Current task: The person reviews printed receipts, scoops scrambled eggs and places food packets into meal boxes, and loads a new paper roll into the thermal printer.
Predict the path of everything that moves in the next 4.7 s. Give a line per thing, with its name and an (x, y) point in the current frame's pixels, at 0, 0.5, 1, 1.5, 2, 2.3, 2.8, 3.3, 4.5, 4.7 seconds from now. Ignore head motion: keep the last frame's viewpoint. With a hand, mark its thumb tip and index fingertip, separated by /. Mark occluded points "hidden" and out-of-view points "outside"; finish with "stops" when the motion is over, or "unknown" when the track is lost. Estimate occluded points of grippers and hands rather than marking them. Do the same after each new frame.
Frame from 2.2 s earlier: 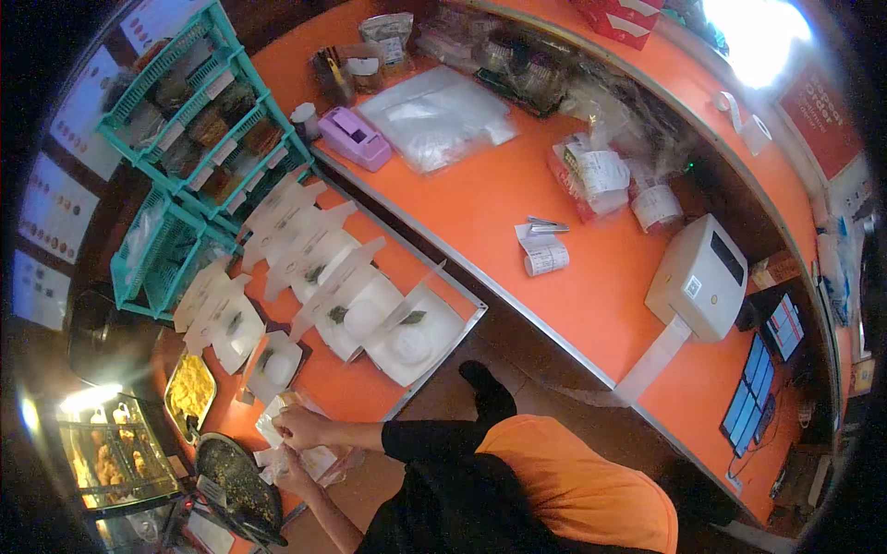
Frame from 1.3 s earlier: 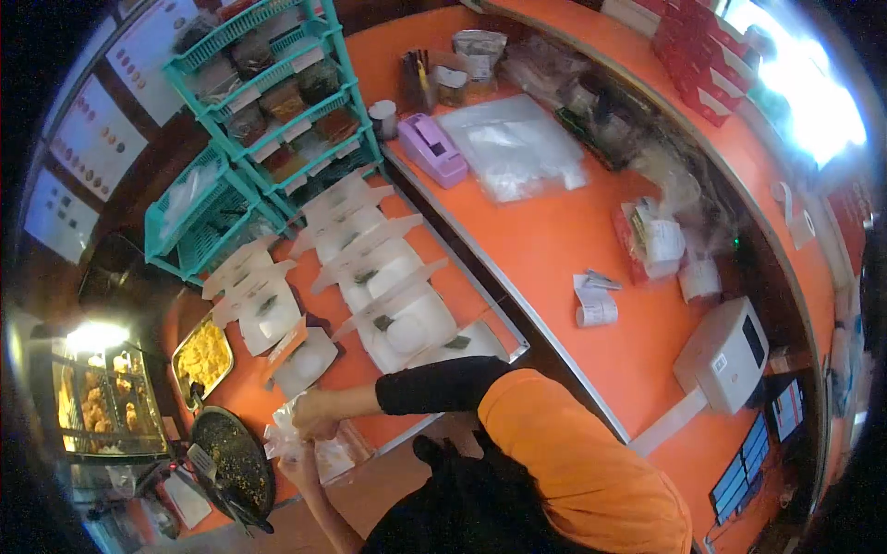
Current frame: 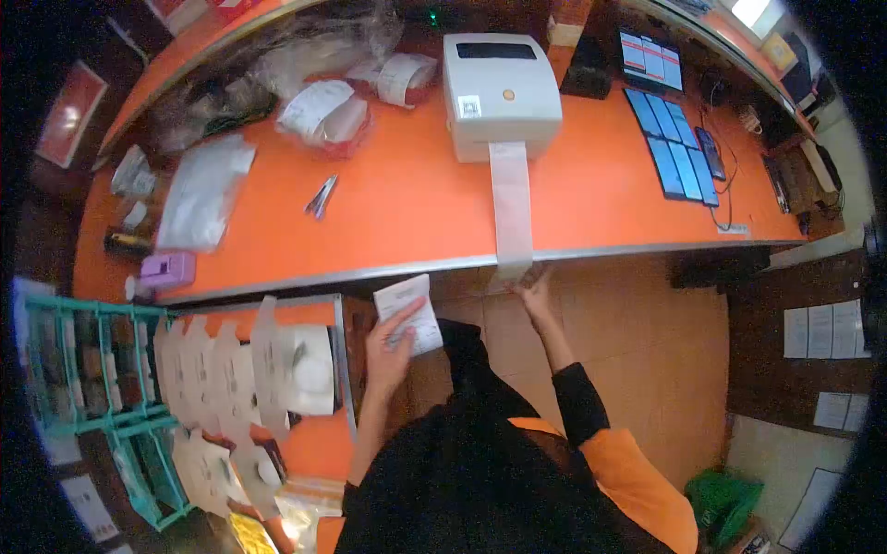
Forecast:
printed receipt: (409, 314) (491, 343) (495, 345) (514, 353) (444, 430) (418, 481) (355, 512) (317, 512) stops
long strip of printer labels: (511, 215) (526, 301) (527, 285) (532, 290) (499, 294) (499, 294) (499, 294) (499, 294) (499, 294) (495, 253)
small white sticker label: hidden (525, 355) (523, 362) (534, 363) (490, 490) (388, 494) (303, 500) (275, 513) hidden hidden
left hand: (414, 332)/(418, 302) (517, 373)/(511, 348) (530, 379)/(527, 355) (538, 385)/(541, 348) (447, 439)/(450, 426) (416, 500)/(424, 507) (370, 525)/(373, 527) (352, 518)/(342, 518) (394, 499)/(395, 495) (417, 463)/(421, 459)
right hand: (508, 284)/(540, 260) (531, 399)/(549, 370) (538, 362)/(542, 346) (549, 358)/(554, 345) (504, 478)/(503, 475) (398, 495)/(398, 475) (310, 501)/(296, 487) (277, 519)/(265, 507) (488, 336)/(498, 322) (498, 289)/(509, 267)

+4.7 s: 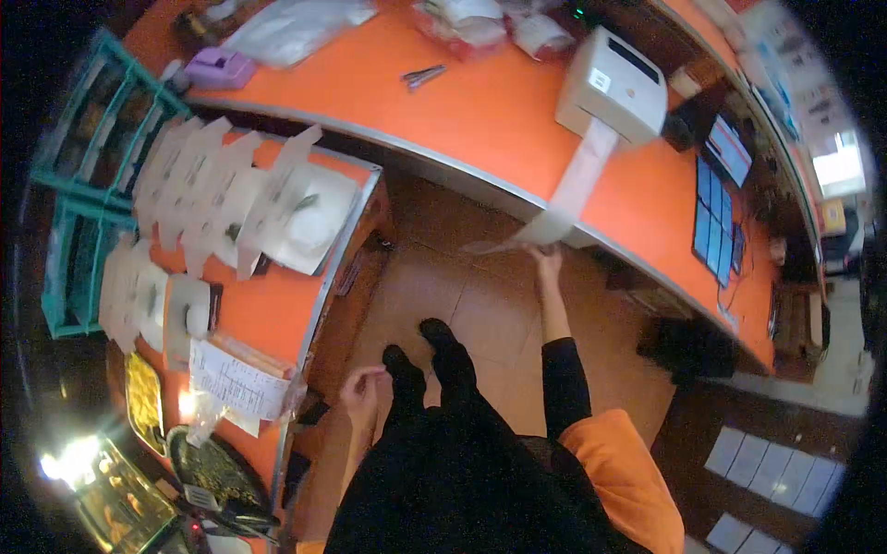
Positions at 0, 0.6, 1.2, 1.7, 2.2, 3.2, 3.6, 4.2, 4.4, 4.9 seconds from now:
meal boxes in a clear plastic bag: (241, 384) (241, 384) (238, 379) (233, 372) (422, 118) (523, 47) (523, 47) (523, 47) (523, 47) (479, 30)
printed receipt: (237, 381) (237, 381) (234, 376) (234, 368) (418, 102) (538, 60) (538, 60) (538, 60) (538, 60) outside
long strip of printer labels: (572, 191) (571, 256) (540, 253) (548, 202) (560, 194) stops
long printed receipt: hidden hidden hidden hidden outside outside (362, 2) outside outside (400, 114)
bagged red box with receipt: (460, 22) (460, 22) (460, 22) (460, 22) (460, 22) (460, 22) (460, 22) (488, 21) stops
small bagged order with receipt: (541, 35) (541, 35) (541, 35) (541, 35) (541, 35) (541, 35) (533, 29) (533, 67) (541, 61) (541, 61)
left hand: (373, 371)/(378, 369) (516, 353)/(521, 326) (237, 412)/(224, 416) (183, 361)/(177, 349) (360, 58)/(363, 51) outside (378, 5)/(368, 10) outside outside (387, 165)/(371, 153)
right hand: (525, 244)/(541, 232) (501, 371)/(514, 359) (479, 364)/(482, 351) (465, 323)/(461, 318) (686, 10)/(681, 7) outside (553, 3)/(537, 4) (562, 24)/(553, 29) (558, 25)/(524, 2) outside

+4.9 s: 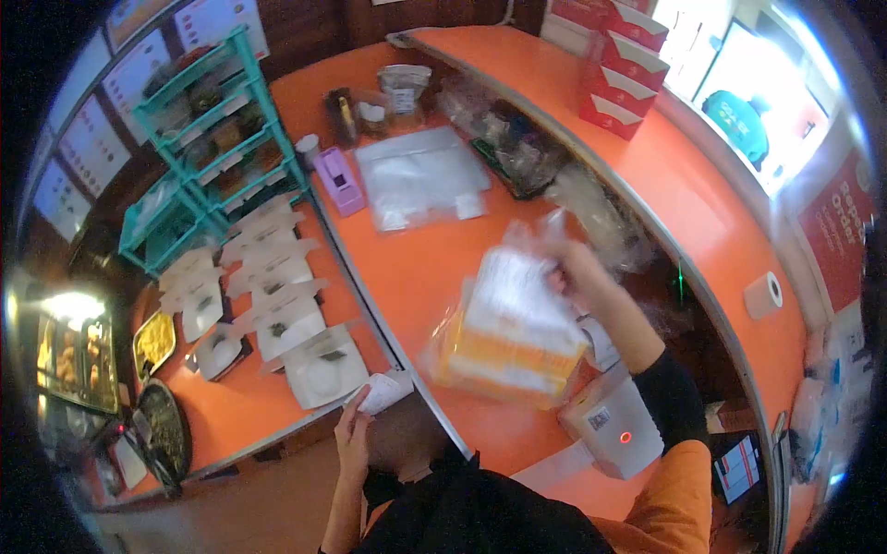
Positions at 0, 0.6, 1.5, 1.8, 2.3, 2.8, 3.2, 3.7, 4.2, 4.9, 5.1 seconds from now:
meal boxes in a clear plastic bag: (507, 337) (530, 219) hidden hidden hidden hidden hidden hidden hidden hidden hidden
long printed receipt: (387, 391) (245, 459) hidden hidden hidden hidden hidden hidden hidden hidden hidden
black serving scoop: hidden hidden hidden hidden hidden hidden hidden hidden (144, 365) (126, 340) (133, 345)
left hand: (365, 410)/(367, 389) (254, 465)/(237, 450) unknown
right hand: (535, 249)/(532, 260) (549, 192)/(545, 187) unknown

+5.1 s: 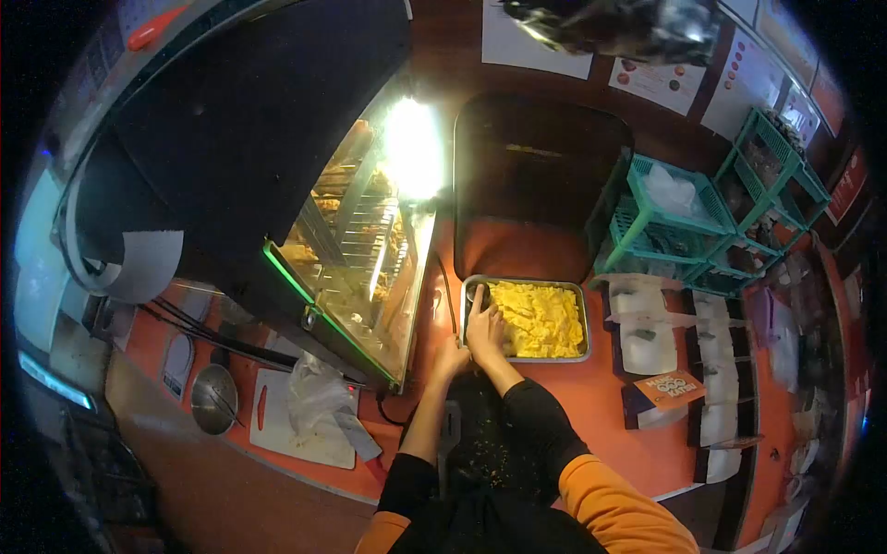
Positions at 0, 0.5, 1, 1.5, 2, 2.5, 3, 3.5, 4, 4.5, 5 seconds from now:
black serving scoop: (480, 294) (480, 331) (496, 331) (644, 334) (628, 346) (641, 346) (629, 351) (586, 334) (517, 347) (492, 352) (504, 327)
left hand: (466, 349)/(464, 347) (462, 347)/(465, 342) (462, 352)/(469, 345) (483, 339)/(476, 339) (619, 364)/(614, 351) (619, 369)/(611, 354) (619, 368)/(612, 353) (620, 380)/(615, 366) (492, 373)/(493, 367) (468, 364)/(465, 362) (469, 361)/(467, 350)
right hand: (478, 315)/(484, 284) (473, 352)/(484, 329) (498, 327)/(502, 340) (635, 341)/(640, 346) (644, 354)/(643, 335) (650, 358)/(646, 342) (642, 351)/(634, 340) (600, 340)/(593, 325) (524, 357)/(527, 341) (501, 354)/(507, 353) (513, 320)/(520, 331)

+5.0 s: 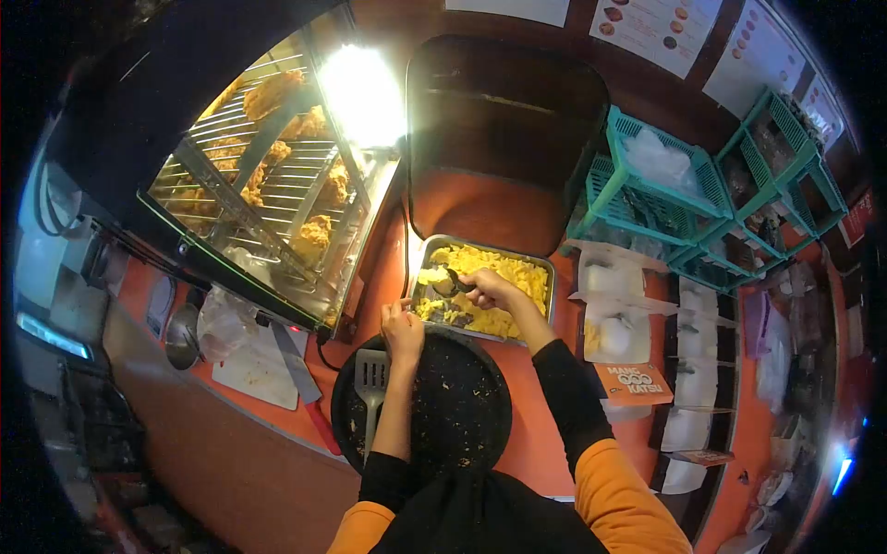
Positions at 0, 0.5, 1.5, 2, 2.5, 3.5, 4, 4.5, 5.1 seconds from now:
black serving scoop: (449, 283) (612, 264) (589, 257) (443, 255) (420, 309) (428, 310) (441, 294) (589, 421) (617, 391)
left hand: (406, 313)/(406, 302) (588, 317)/(590, 281) (573, 296)/(568, 286) (406, 312)/(404, 300) (410, 306)/(407, 302) (415, 321)/(408, 317) (423, 276)/(420, 278) (566, 392)/(581, 386) (596, 407)/(608, 375)
right hand: (461, 276)/(467, 288) (621, 259)/(623, 271) (595, 271)/(585, 256) (437, 266)/(448, 243) (431, 314)/(435, 301) (436, 317)/(439, 307) (453, 288)/(456, 301) (603, 420)/(597, 431) (618, 414)/(628, 390)

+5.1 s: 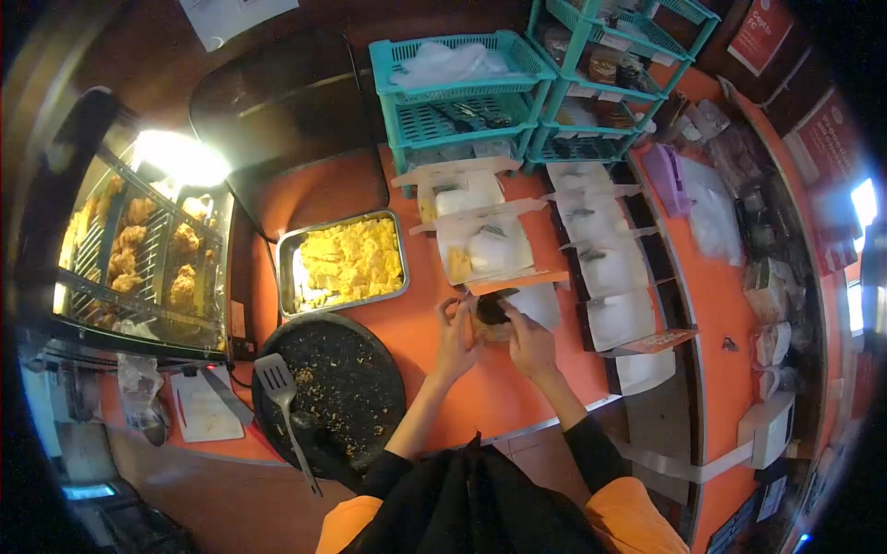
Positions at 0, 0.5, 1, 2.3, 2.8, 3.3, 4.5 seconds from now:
black serving scoop: (492, 307) (500, 309) (496, 311) (345, 284) (326, 296) (333, 301) (589, 363)
metal tray of scrambled eggs: (342, 263) (342, 263) (342, 263) (331, 269) (322, 269) (312, 273) (382, 291)
left hand: (477, 333)/(469, 295) (481, 342)/(466, 307) (472, 343)/(465, 319) (315, 318)/(270, 289) (335, 322)/(285, 292) (332, 321)/(281, 297) (607, 399)/(609, 382)
right hand: (507, 331)/(504, 302) (518, 323)/(517, 301) (508, 315)/(505, 301) (358, 284)/(352, 277) (340, 312)/(328, 287) (344, 305)/(344, 293) (617, 375)/(597, 369)

